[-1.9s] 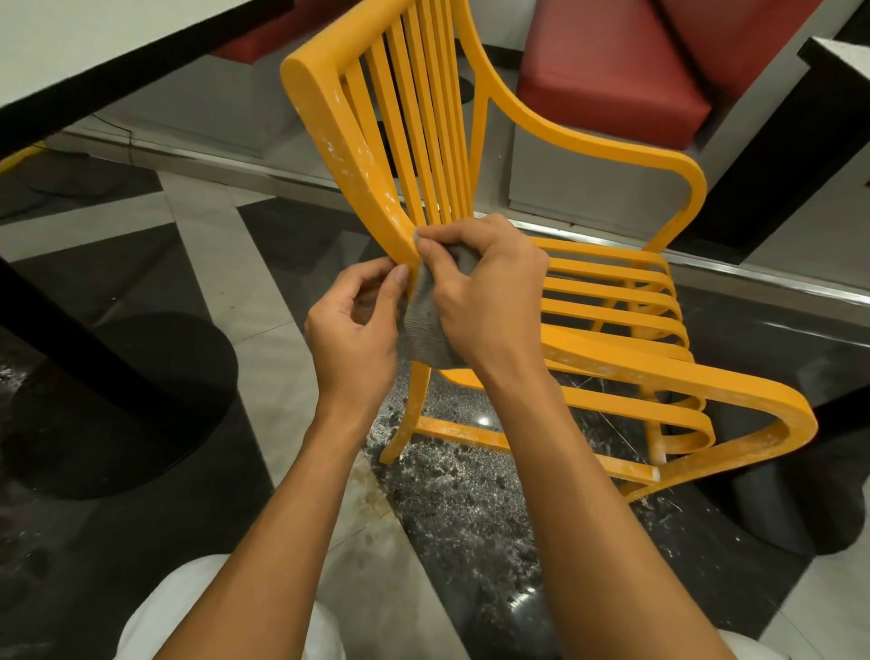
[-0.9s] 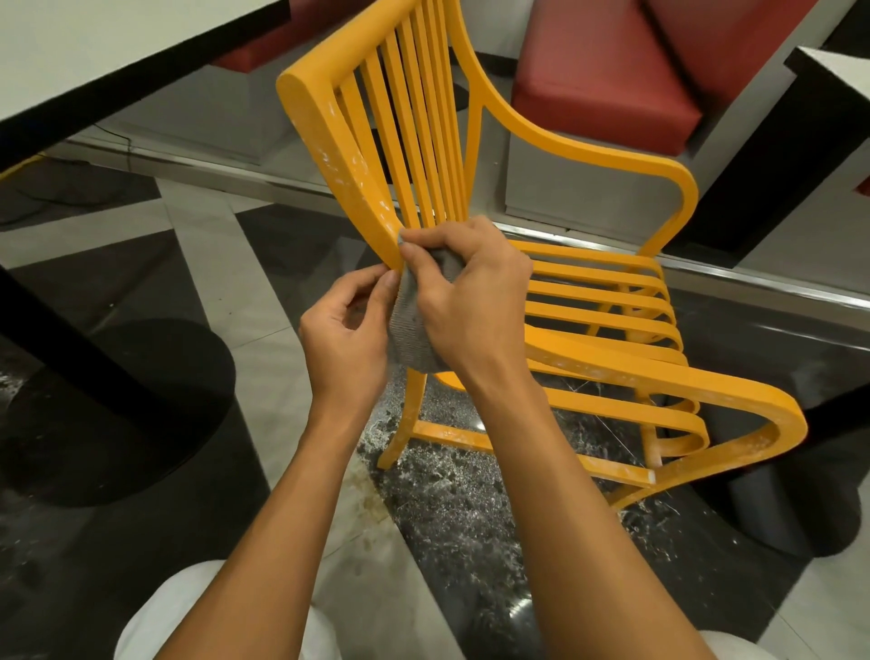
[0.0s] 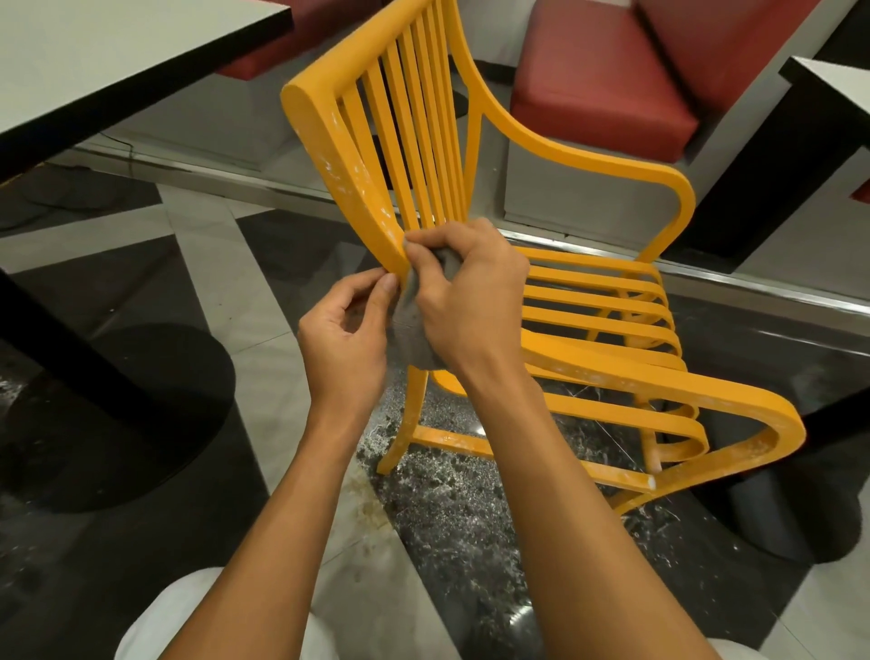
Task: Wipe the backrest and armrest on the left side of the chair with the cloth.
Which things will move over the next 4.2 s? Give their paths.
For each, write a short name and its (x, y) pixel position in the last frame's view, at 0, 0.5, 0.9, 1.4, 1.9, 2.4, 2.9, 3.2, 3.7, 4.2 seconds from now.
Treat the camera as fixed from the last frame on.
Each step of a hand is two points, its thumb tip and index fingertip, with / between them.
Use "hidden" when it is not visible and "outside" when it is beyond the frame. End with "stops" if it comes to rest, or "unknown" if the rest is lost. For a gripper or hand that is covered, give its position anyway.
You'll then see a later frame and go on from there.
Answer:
gray cloth: (415, 317) (412, 319) (416, 318) (405, 298) (387, 299) (396, 306) (393, 295) (377, 268) (381, 277) (384, 280)
left hand: (388, 283)/(393, 269) (368, 259)/(367, 241) (371, 259)/(368, 240) (368, 255)/(360, 234) (355, 249)/(352, 228) (337, 237)/(340, 214) (333, 233)/(336, 210) (329, 232)/(334, 208) stops
right hand: (413, 244)/(412, 238) (409, 252)/(407, 242) (410, 251)/(411, 242) (404, 227)/(403, 219) (392, 227)/(390, 216) (397, 235)/(396, 222) (389, 226)/(390, 216) (377, 194)/(376, 183) (383, 203)/(381, 190) (384, 202)/(383, 193)

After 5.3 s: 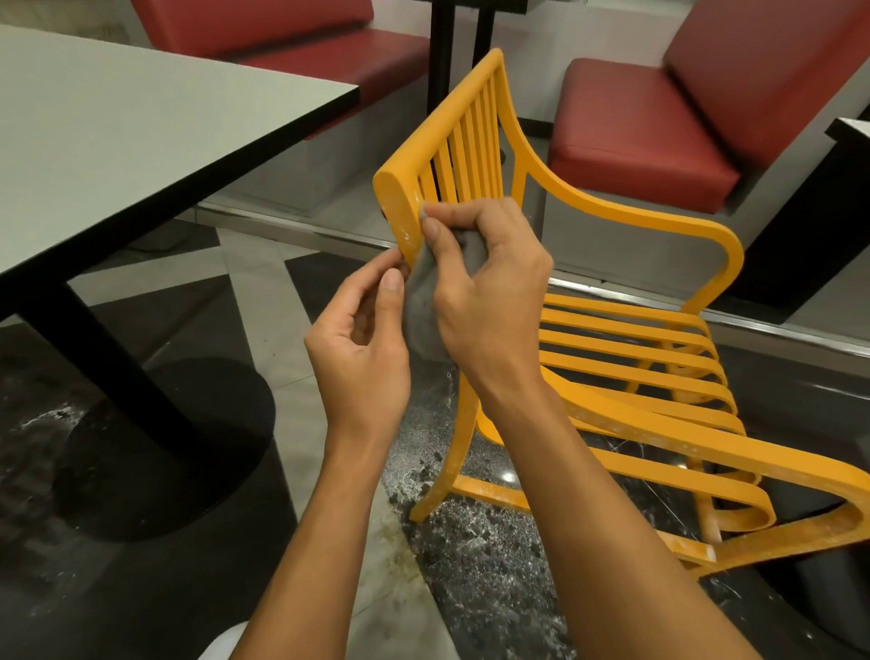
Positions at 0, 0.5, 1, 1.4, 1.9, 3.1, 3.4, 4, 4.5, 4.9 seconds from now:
gray cloth: (424, 299) (426, 298) (437, 311) (441, 325) (420, 296) (481, 375) (506, 408) (559, 447) (549, 471) (476, 449)
left hand: (390, 279)/(395, 251) (387, 279)/(395, 253) (386, 279)/(398, 253) (381, 278)/(399, 253) (381, 278)/(395, 253) (384, 286)/(399, 262) (398, 297)/(408, 276) (413, 320)/(421, 300) (538, 425)/(546, 422) (446, 405)/(449, 382)
right hand: (437, 225)/(436, 219) (437, 227)/(436, 221) (439, 246)/(440, 238) (442, 261)/(442, 255) (425, 217)/(429, 219) (481, 308)/(477, 307) (518, 331)/(509, 336) (570, 379)/(567, 380) (579, 393)/(578, 366) (490, 408)/(498, 384)

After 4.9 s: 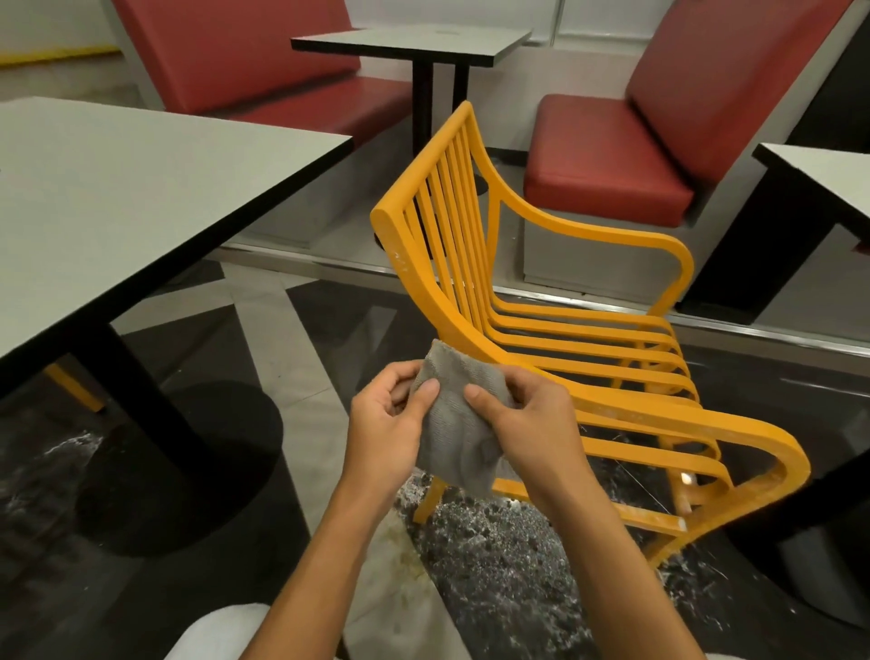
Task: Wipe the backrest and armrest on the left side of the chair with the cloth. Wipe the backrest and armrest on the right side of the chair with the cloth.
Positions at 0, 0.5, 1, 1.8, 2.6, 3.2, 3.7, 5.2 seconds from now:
gray cloth: (458, 416) (407, 349) (388, 275) (398, 284) (410, 314) (408, 306) (414, 336) (418, 422)
left hand: (433, 384)/(435, 366) (392, 321)/(391, 306) (369, 257)/(375, 246) (385, 271)/(381, 254) (408, 307)/(402, 290) (399, 283)/(393, 269) (415, 326)/(410, 310) (410, 397)/(405, 368)
right hand: (466, 383)/(473, 365) (405, 322)/(402, 302) (459, 296)/(446, 287) (444, 283)/(437, 309) (446, 284)/(447, 320) (450, 288)/(454, 326) (475, 282)/(445, 287) (430, 444)/(430, 401)

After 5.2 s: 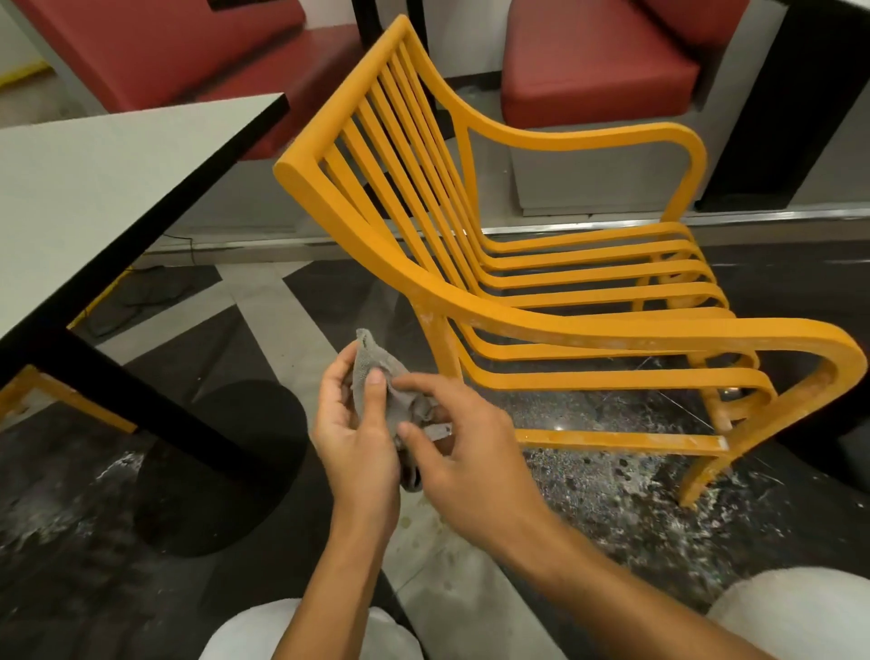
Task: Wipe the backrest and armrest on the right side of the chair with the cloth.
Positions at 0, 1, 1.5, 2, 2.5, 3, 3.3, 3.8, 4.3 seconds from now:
gray cloth: (390, 399) (393, 308) (400, 314) (400, 320) (422, 324) (418, 323) (452, 336) (459, 336) (472, 339)
left hand: (376, 373)/(363, 342) (401, 307)/(388, 289) (408, 310)/(397, 298) (406, 311)/(400, 304) (427, 318)/(423, 315) (426, 318)/(421, 314) (461, 334)/(456, 326) (471, 331)/(460, 329) (482, 333)/(471, 334)
right hand: (402, 422)/(392, 375) (487, 293)/(473, 267) (480, 286)/(470, 274) (479, 286)/(467, 289) (482, 285)/(471, 295) (481, 285)/(473, 297) (499, 276)/(487, 276) (534, 297)/(530, 300) (538, 301)/(535, 306)

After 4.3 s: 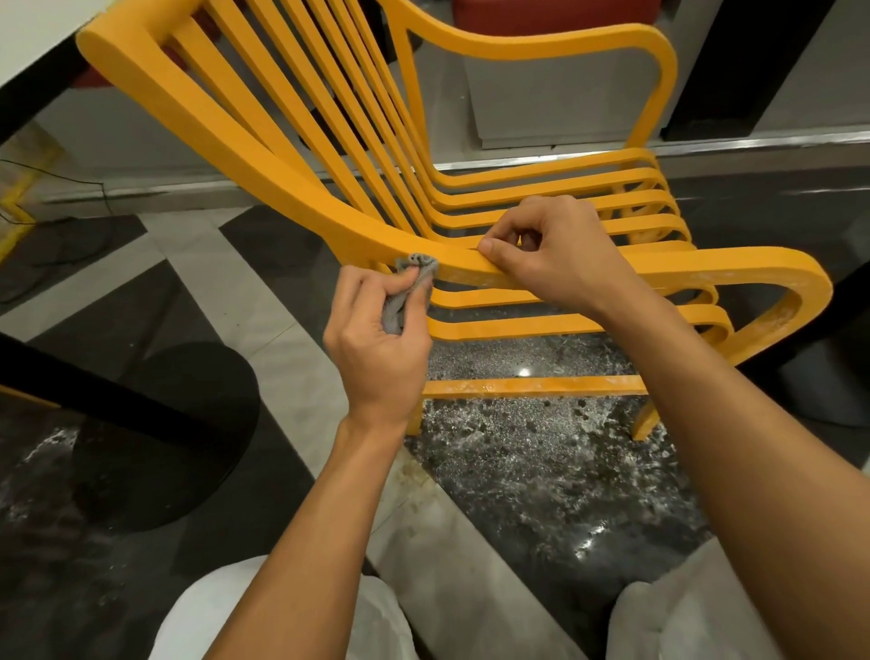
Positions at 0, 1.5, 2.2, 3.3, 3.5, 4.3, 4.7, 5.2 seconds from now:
gray cloth: (408, 287) (429, 294) (437, 293) (467, 295) (469, 301) (496, 299) (508, 303) (526, 302)
left hand: (419, 279)/(406, 281) (439, 289)/(427, 294) (446, 282)/(433, 292) (481, 287)/(465, 289) (484, 289)/(469, 291) (512, 289)/(493, 296) (523, 292)/(505, 302) (539, 294)/(521, 300)
right hand: (484, 238)/(481, 245) (487, 237)/(486, 246) (541, 214)/(537, 225) (569, 239)/(566, 242) (571, 240)/(566, 244) (588, 242)/(580, 241) (591, 239)/(584, 244) (595, 240)/(588, 243)

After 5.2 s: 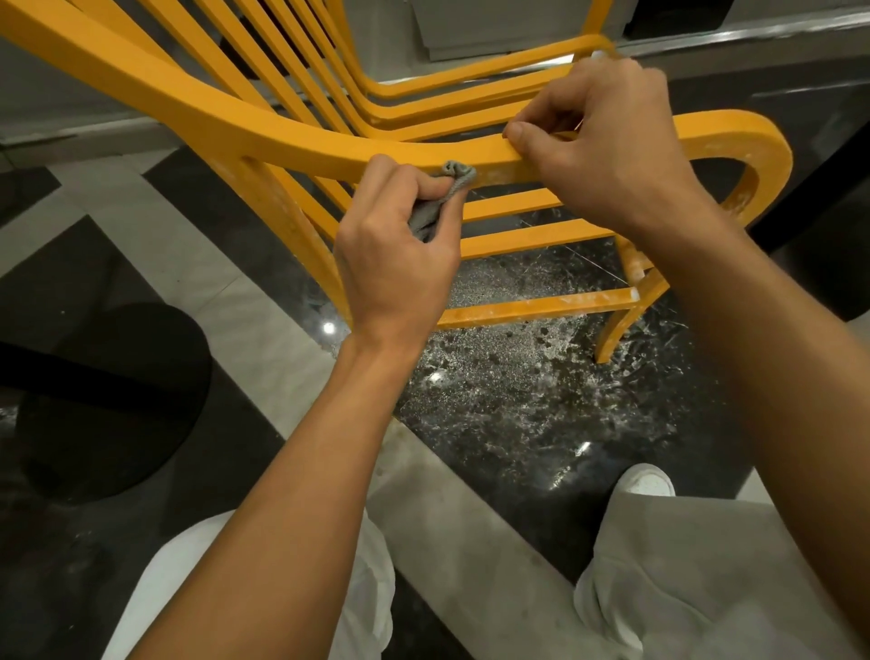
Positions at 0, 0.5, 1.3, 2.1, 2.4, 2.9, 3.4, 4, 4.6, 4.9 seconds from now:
gray cloth: (439, 199) (439, 205) (443, 204) (467, 202) (483, 198) (479, 202) (528, 183) (503, 197) (529, 187) (540, 186)
left hand: (453, 187)/(434, 197) (454, 191)/(436, 203) (458, 187)/(442, 198) (481, 187)/(464, 199) (500, 183)/(481, 193) (496, 186)/(479, 199) (540, 172)/(522, 182) (520, 184)/(503, 195) (547, 173)/(528, 186) (558, 173)/(535, 188)
right hand: (512, 111)/(509, 121) (544, 109)/(544, 120) (545, 107)/(543, 124) (608, 88)/(604, 102) (603, 92)/(597, 114) (602, 92)/(595, 118) (604, 90)/(593, 120) (604, 91)/(596, 129) stops

